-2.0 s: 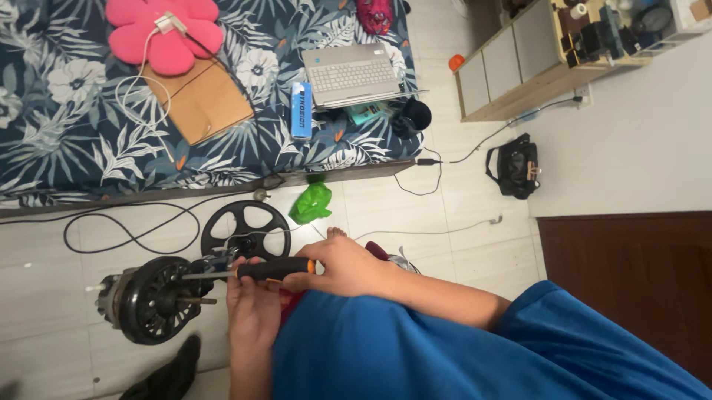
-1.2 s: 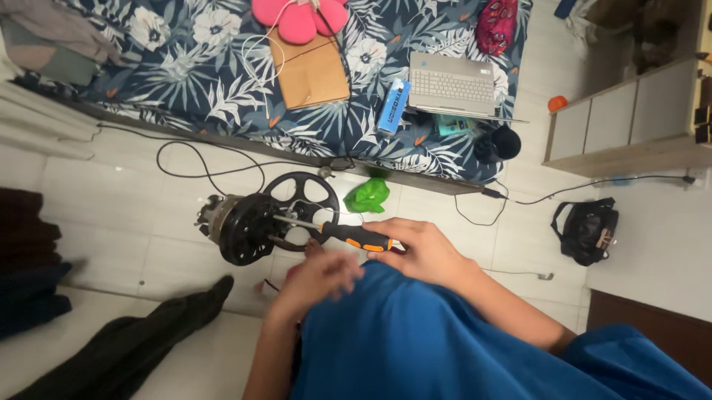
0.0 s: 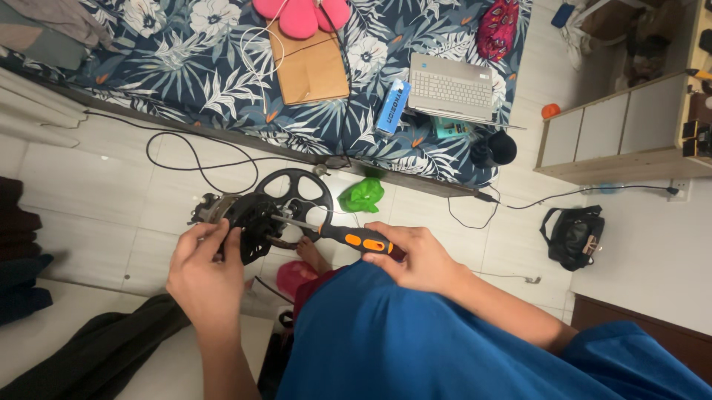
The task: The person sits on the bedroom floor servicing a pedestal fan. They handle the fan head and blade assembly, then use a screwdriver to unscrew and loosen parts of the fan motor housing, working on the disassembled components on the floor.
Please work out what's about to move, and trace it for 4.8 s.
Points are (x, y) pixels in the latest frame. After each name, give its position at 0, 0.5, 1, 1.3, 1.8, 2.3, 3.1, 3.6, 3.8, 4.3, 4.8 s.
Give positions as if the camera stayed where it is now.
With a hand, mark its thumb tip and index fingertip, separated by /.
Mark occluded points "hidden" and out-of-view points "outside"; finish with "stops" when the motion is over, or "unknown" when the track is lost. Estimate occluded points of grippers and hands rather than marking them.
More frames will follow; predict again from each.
black and orange screwdriver: (336, 233) (339, 230) (335, 234) (335, 229) (337, 224) (338, 222) (384, 187) (422, 153) (377, 263) (406, 277) (399, 268)
left hand: (235, 231)/(223, 222) (236, 230)/(223, 219) (239, 229)/(225, 218) (237, 227)/(225, 220) (237, 227)/(224, 219) (237, 226)/(223, 217) (231, 229)/(215, 222) (279, 283)/(273, 247) (366, 246)/(352, 220) (417, 264)/(408, 244) (408, 254)/(403, 239)
right hand: (367, 260)/(365, 227) (367, 254)/(368, 224) (354, 258)/(355, 229) (353, 249)/(350, 229) (354, 240)/(356, 225) (357, 237)/(359, 227) (411, 202)/(401, 196) (443, 204)/(411, 181) (414, 288)/(381, 260) (409, 213)/(397, 210) (412, 221)/(406, 214)

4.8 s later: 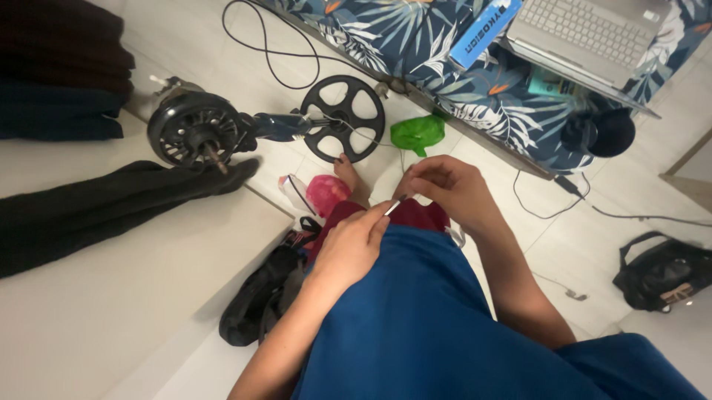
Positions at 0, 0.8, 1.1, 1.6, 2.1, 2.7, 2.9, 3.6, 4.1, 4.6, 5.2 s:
black and orange screwdriver: (370, 231) (371, 234) (371, 240) (364, 266) (353, 274) (320, 245) (300, 239) (266, 234) (263, 237) (276, 209) (297, 189)
small metal screw: hidden hidden hidden (404, 217) (399, 205) (360, 178) (336, 158) (270, 166) (244, 167) (212, 159) (241, 137)
left hand: (385, 221)/(391, 201) (388, 224)/(393, 206) (388, 229)/(394, 211) (385, 243)/(400, 234) (372, 240)/(398, 231) (333, 214)/(364, 198) (305, 204)/(338, 189) (263, 207)/(285, 215) (253, 202)/(275, 192) (232, 188)/(244, 170) (221, 157)/(218, 143)
right hand: (416, 184)/(413, 173) (417, 202)/(412, 188) (414, 209)/(409, 198) (413, 218)/(405, 208) (407, 209)/(396, 196) (366, 181)/(355, 167) (342, 168)/(331, 150) (267, 178)/(272, 174) (243, 183)/(240, 163) (301, 241)/(292, 187) (306, 216)/(303, 178)

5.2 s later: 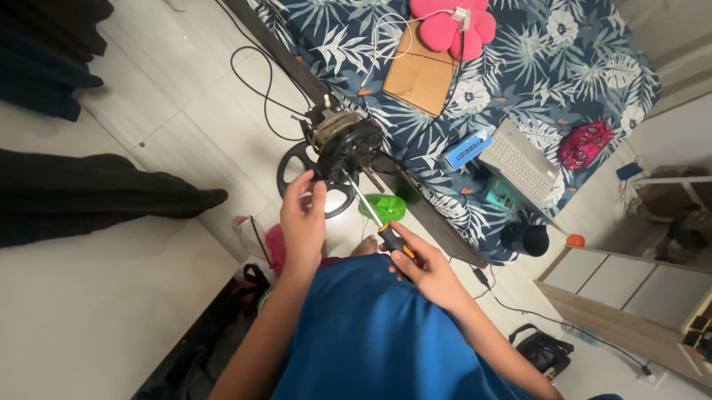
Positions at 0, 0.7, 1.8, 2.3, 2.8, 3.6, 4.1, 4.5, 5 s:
left hand: (323, 186)/(315, 173) (331, 179)/(316, 156) (329, 180)/(319, 159) (329, 179)/(319, 158) (329, 180)/(319, 158) (350, 208)/(360, 205) (360, 208)/(369, 208) (358, 206)/(363, 207) (354, 195)/(358, 194)
right hand: (394, 255)/(390, 223) (392, 256)/(387, 223) (393, 254)/(386, 224) (401, 247)/(391, 222) (399, 247)/(389, 223) (398, 240)/(383, 235) (399, 265)/(393, 236) (384, 285)/(395, 237) (399, 263)/(391, 239)

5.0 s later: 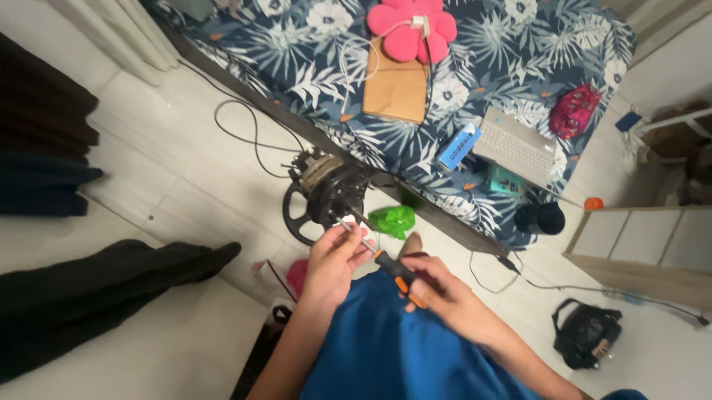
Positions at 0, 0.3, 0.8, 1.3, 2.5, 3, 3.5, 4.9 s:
left hand: (355, 229)/(359, 227) (344, 224)/(346, 224) (342, 225)/(344, 220) (348, 234)/(353, 224) (362, 228)/(365, 227) (370, 239)/(367, 227) (352, 240)/(352, 231) (311, 210)/(304, 200)
right hand: (413, 289)/(400, 264) (395, 302)/(390, 260) (401, 299)/(384, 259) (406, 293)/(386, 266) (416, 282)/(411, 259) (424, 294)/(416, 256) (406, 299)/(406, 261) (397, 278)/(394, 257)

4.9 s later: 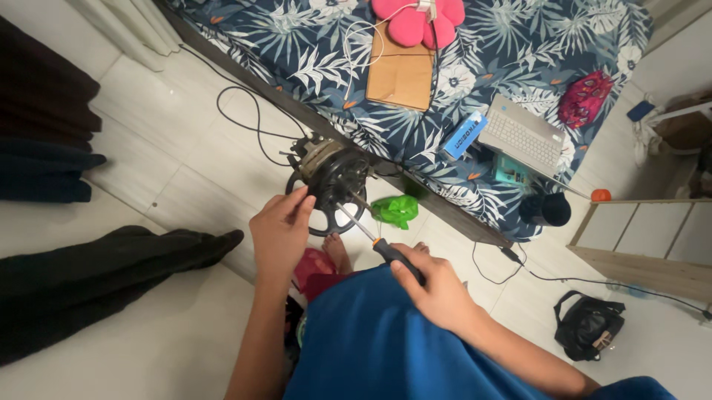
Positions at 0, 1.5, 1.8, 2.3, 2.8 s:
black and orange screwdriver: (384, 249) (389, 249) (476, 228) (420, 185) (416, 184)
right hand: (396, 268)/(393, 247) (408, 264)/(394, 251) (474, 253)/(459, 234) (416, 217)/(417, 191) (415, 213)/(412, 192)

